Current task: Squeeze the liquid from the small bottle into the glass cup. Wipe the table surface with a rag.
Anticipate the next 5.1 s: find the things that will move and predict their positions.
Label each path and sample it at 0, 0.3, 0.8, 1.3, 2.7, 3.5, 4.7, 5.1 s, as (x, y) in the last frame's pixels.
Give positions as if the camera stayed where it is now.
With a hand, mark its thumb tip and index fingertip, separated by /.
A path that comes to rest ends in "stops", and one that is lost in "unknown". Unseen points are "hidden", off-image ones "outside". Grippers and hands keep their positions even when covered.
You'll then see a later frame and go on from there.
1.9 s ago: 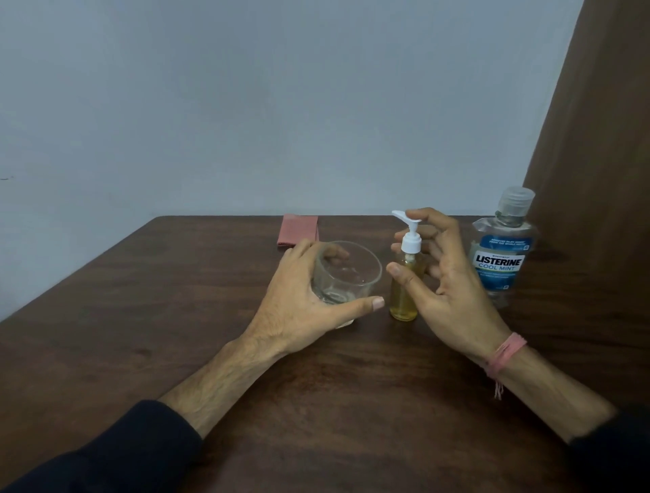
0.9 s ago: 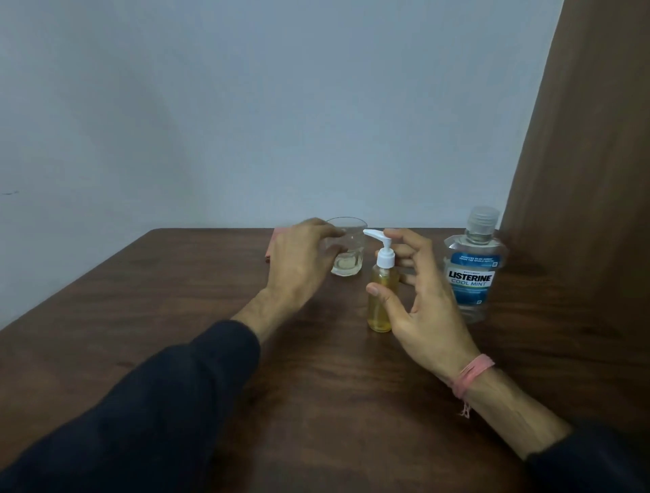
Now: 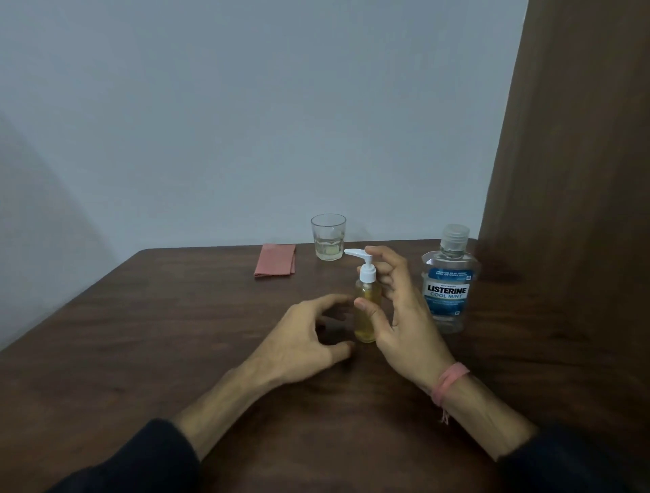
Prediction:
small pump bottle of yellow liquid: (367, 303) (368, 301) (379, 267) (384, 227) stops
Listerine mouthwash bottle: (448, 287) (448, 287) (448, 287) (448, 287) (457, 236) (449, 220) stops
folded pink rag: (275, 260) (275, 260) (275, 260) (275, 260) (275, 260) (275, 260) (362, 417) (338, 388)
left hand: (355, 344)/(363, 302) (366, 323)/(363, 297) (389, 286)/(371, 265) (393, 248)/(375, 233) (448, 266)/(436, 248) (414, 278)/(406, 272) outside/(349, 489) (327, 311)/(315, 322)
right hand: (361, 305)/(370, 248) (360, 307)/(363, 250) (402, 201)/(381, 218) (408, 195)/(384, 195) (460, 270)/(458, 248) (439, 278)/(444, 262) (385, 400)/(363, 403) (296, 451)/(303, 380)

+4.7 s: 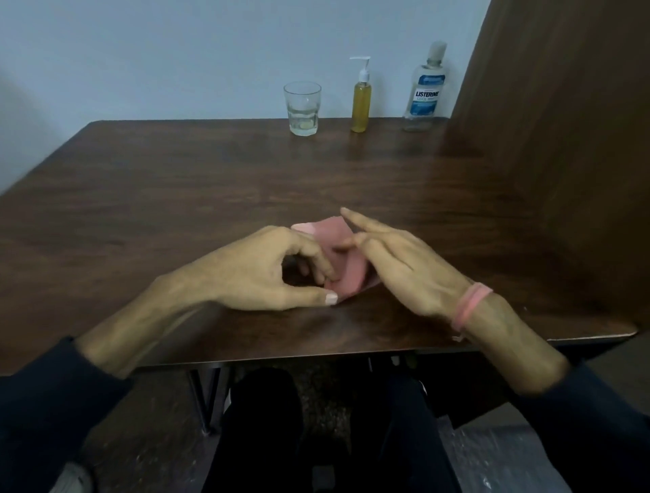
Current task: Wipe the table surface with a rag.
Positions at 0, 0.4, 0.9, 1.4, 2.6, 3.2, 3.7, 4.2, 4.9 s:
folded pink rag: (336, 256) (316, 241) (446, 229) (445, 221) (355, 148) (376, 204) (402, 271) (395, 263) (263, 154)
left hand: (332, 293)/(328, 290) (306, 175)/(294, 187) (302, 167)/(298, 178) (264, 140)/(281, 158) (205, 133)/(216, 141) (200, 133)/(208, 148) (332, 265)/(323, 256) (379, 254)/(345, 234) (247, 143)/(235, 141)
right hand: (357, 232)/(338, 242) (286, 273)/(288, 227) (425, 241)/(421, 209) (436, 234)/(427, 200) (341, 154)/(347, 140) unknown

